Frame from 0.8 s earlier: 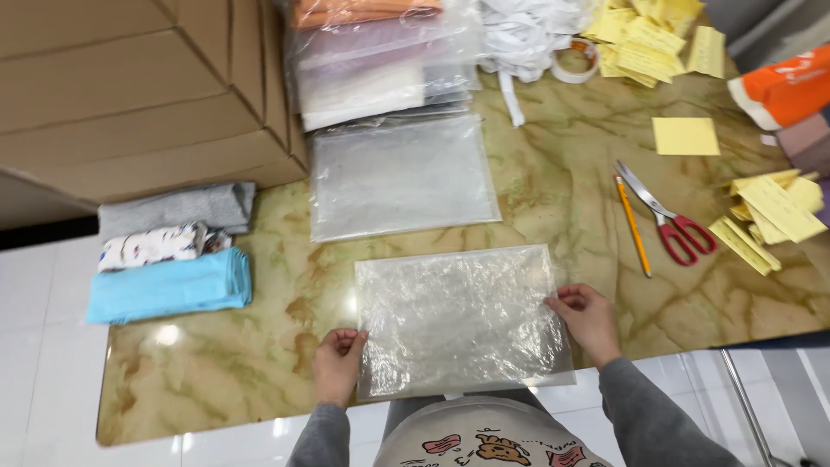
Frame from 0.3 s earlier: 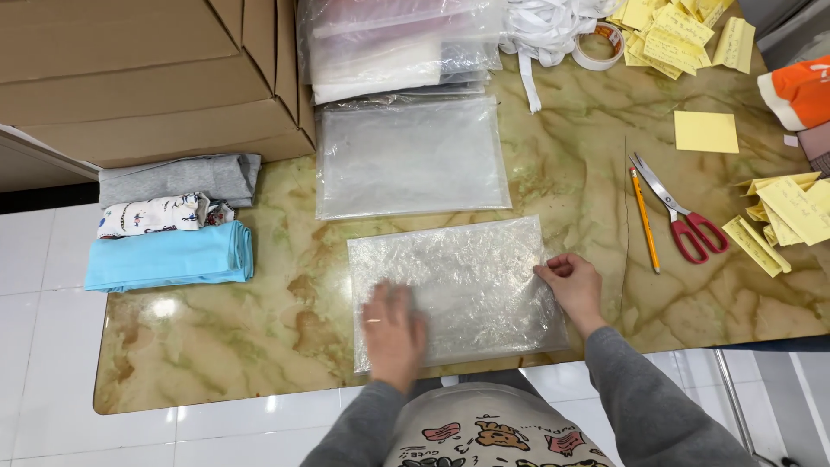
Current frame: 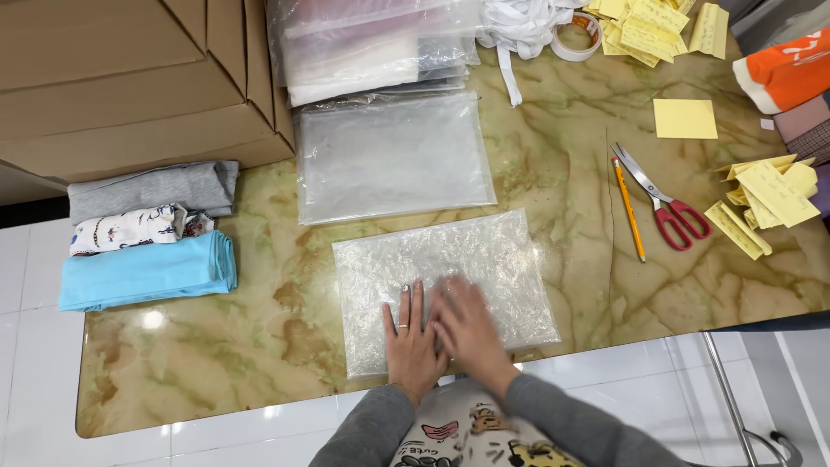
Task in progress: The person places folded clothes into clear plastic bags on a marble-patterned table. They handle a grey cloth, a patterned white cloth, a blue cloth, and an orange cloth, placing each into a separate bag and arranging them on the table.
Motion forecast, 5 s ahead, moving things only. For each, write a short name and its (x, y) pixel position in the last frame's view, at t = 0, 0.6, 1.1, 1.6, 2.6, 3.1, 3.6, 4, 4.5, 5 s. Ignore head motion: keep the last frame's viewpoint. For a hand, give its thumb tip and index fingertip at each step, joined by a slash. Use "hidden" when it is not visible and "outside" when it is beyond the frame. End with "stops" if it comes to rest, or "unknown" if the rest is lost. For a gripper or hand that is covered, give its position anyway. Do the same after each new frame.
empty clear plastic bag: (441, 292) (441, 292) (441, 292) (444, 307) (392, 162) (383, 156) stops
clear plastic bag with folded orange cloth: outside outside outside outside outside outside outside (368, 62) (418, 112) (398, 286)
left hand: (451, 333)/(436, 290) (407, 298)/(391, 267) (350, 307)/(325, 286) (355, 318)/(352, 332) (308, 175)/(307, 180) (298, 163)/(300, 170) (335, 142)/(341, 139) (330, 52)/(361, 51) (361, 114)/(368, 101) (343, 307)/(349, 306)
right hand: (441, 316)/(442, 283) (458, 285)/(465, 249) (542, 279)/(559, 254) (537, 294)/(541, 299) (483, 150)/(490, 151) (465, 135)/(474, 139) (429, 1)/(430, 9) (362, 123)/(355, 123) (484, 141)/(454, 135) (497, 268)/(494, 259)

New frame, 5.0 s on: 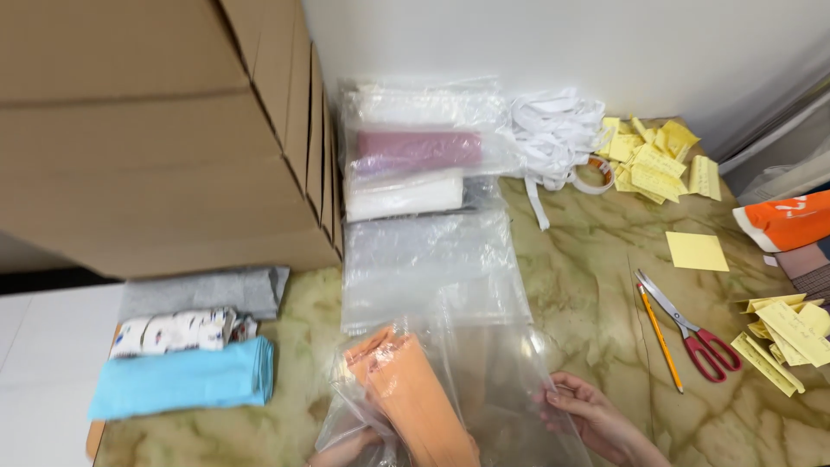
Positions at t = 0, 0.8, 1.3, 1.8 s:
clear plastic bag with folded orange cloth: (438, 402) (462, 434) stops
left hand: (392, 432)/(398, 430) (333, 440)/(309, 439) (638, 415)/(601, 418) (605, 410)/(595, 414)
right hand: (550, 396)/(545, 385) (605, 434)/(610, 429) (617, 430)/(611, 417) (614, 439)/(607, 424)

